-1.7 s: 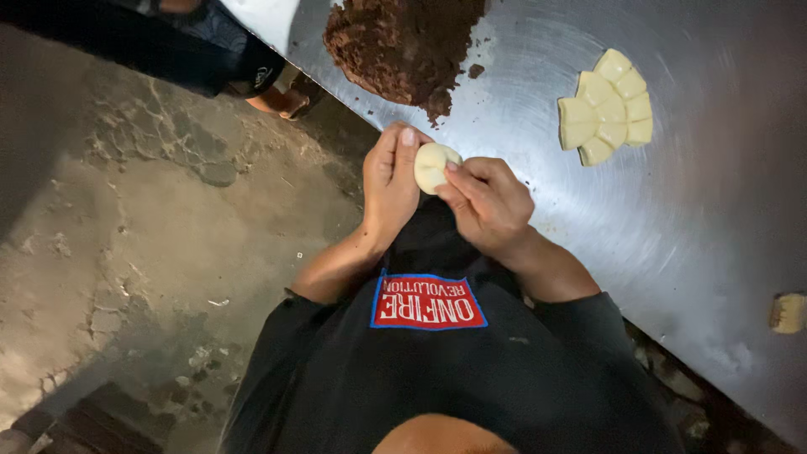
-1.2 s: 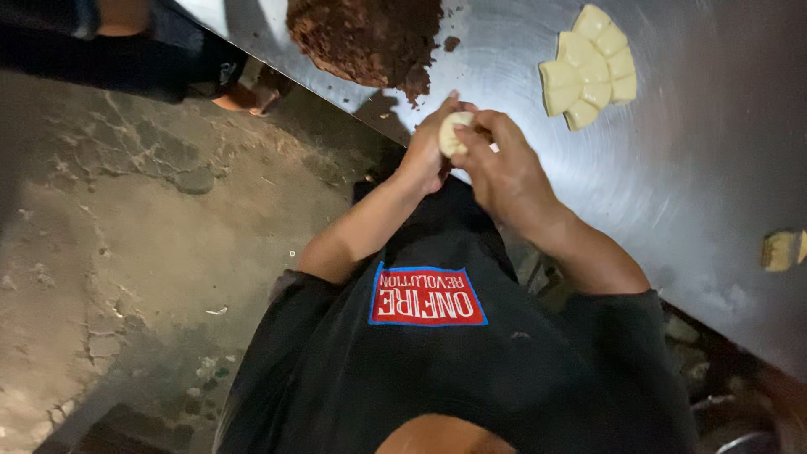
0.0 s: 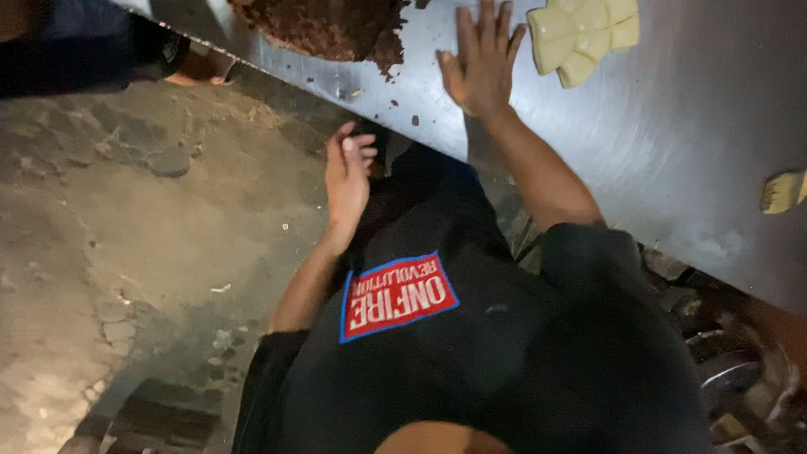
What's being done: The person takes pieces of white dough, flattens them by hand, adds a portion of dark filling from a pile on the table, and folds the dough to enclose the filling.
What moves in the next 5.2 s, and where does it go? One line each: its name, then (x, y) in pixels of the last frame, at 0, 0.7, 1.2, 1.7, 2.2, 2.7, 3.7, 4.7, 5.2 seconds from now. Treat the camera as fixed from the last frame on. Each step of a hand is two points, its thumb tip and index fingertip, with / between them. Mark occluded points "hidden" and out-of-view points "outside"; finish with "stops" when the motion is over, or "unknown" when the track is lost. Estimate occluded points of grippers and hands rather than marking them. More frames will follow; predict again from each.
white dough piece: hidden hidden (514, 56) (407, 141) (499, 206) (414, 158) (284, 117) (348, 83) (335, 89)
white dough wedge: hidden hidden hidden hidden (455, 36) (435, 34) stops
left hand: (348, 139)/(352, 125) (407, 52)/(418, 32) (517, 63)/(508, 50) (405, 149)/(410, 133) (467, 89)/(452, 44) (366, 111)/(402, 123) (271, 114)/(284, 98) (314, 73)/(352, 59) (317, 82)/(336, 59)
right hand: (451, 50)/(466, 10) (387, 52)/(379, 16) (562, 52)/(558, 46) (434, 158)/(431, 91) (499, 196)/(498, 176) (418, 174)/(435, 152) (341, 49)/outside (357, 97)/(352, 82) (354, 81)/(356, 76)

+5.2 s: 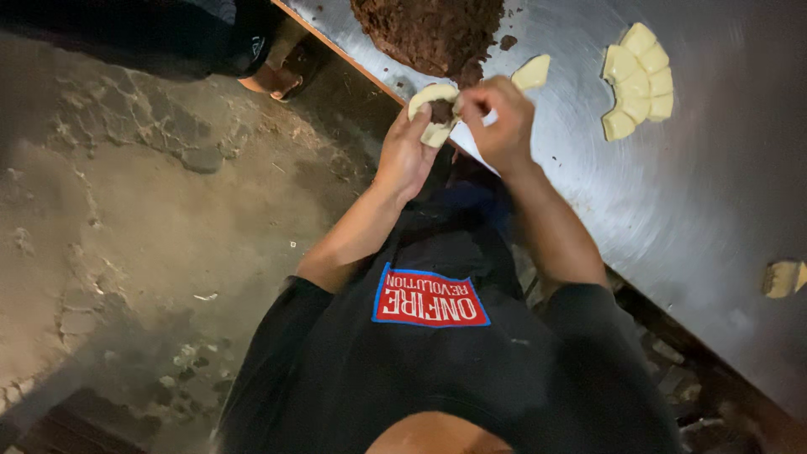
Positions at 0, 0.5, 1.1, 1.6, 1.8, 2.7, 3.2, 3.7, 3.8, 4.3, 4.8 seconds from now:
white dough piece: (434, 113) (448, 133) (534, 116) (477, 220) (450, 182) (514, 163) (505, 158) (509, 150) (512, 152) (496, 154) (494, 158)
left hand: (423, 105)/(440, 91) (438, 136)/(451, 111) (476, 164)/(486, 111) (456, 198)/(459, 194) (428, 137)/(445, 151) (480, 159)/(474, 158) (436, 144)/(430, 136) (436, 148)/(433, 138) (440, 150)/(438, 140) (463, 146)/(465, 133) (478, 155)/(481, 149)
right hand: (458, 108)/(462, 105) (453, 159)/(476, 133) (523, 143)/(540, 133) (489, 232)/(496, 196) (461, 188)/(478, 176) (518, 167)/(517, 165) (506, 103)/(533, 74) (497, 164)/(511, 130) (505, 167)/(512, 145) (494, 166)/(502, 145) (492, 173)/(513, 144)

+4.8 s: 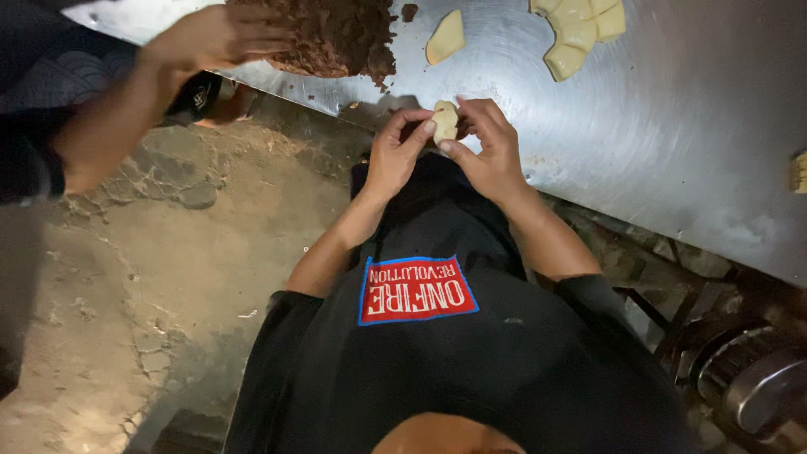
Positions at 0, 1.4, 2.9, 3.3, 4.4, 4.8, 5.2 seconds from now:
white dough piece: (444, 122) (475, 110) outside hidden hidden hidden hidden
white dough wedge: (445, 37) (445, 37) (335, 162) (260, 214) (293, 162) (283, 142) (311, 99)
dark filling portion: hidden hidden hidden hidden hidden (357, 12) (308, 103)
left hand: (429, 125)/(431, 116) (419, 140)/(421, 134) (338, 165)/(325, 128) (234, 223)/(242, 189) (273, 166)/(287, 148) (251, 143)/(276, 116) (291, 103)/(307, 72)
right hand: (445, 141)/(455, 103) (479, 119)/(477, 112) (373, 82)/(362, 19) (283, 221)/(282, 195) outside (375, 1)/(371, 8) (326, 125)/(321, 112)

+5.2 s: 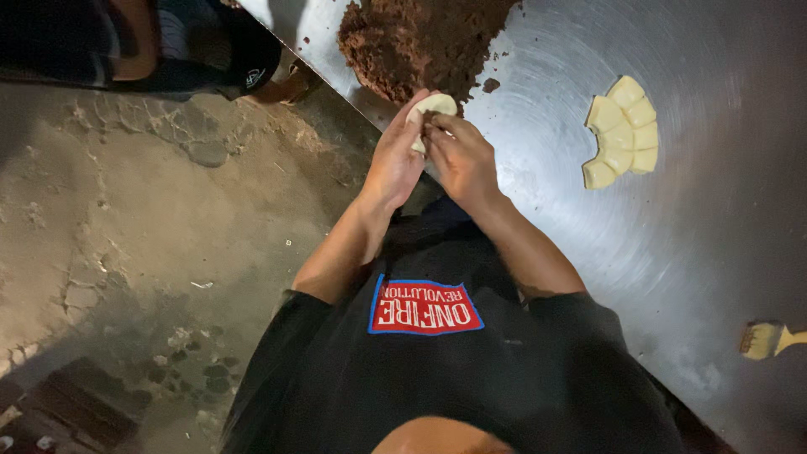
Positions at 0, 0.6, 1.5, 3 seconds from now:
white dough wedge: (430, 116) (424, 116) (478, 158) (508, 163)
left hand: (410, 112)/(429, 93) (396, 113)/(439, 119) (444, 186)/(436, 137) (469, 142)/(474, 150)
right hand: (434, 142)/(436, 130) (429, 154)/(432, 136) (488, 168)/(497, 150) (512, 165)/(509, 161)

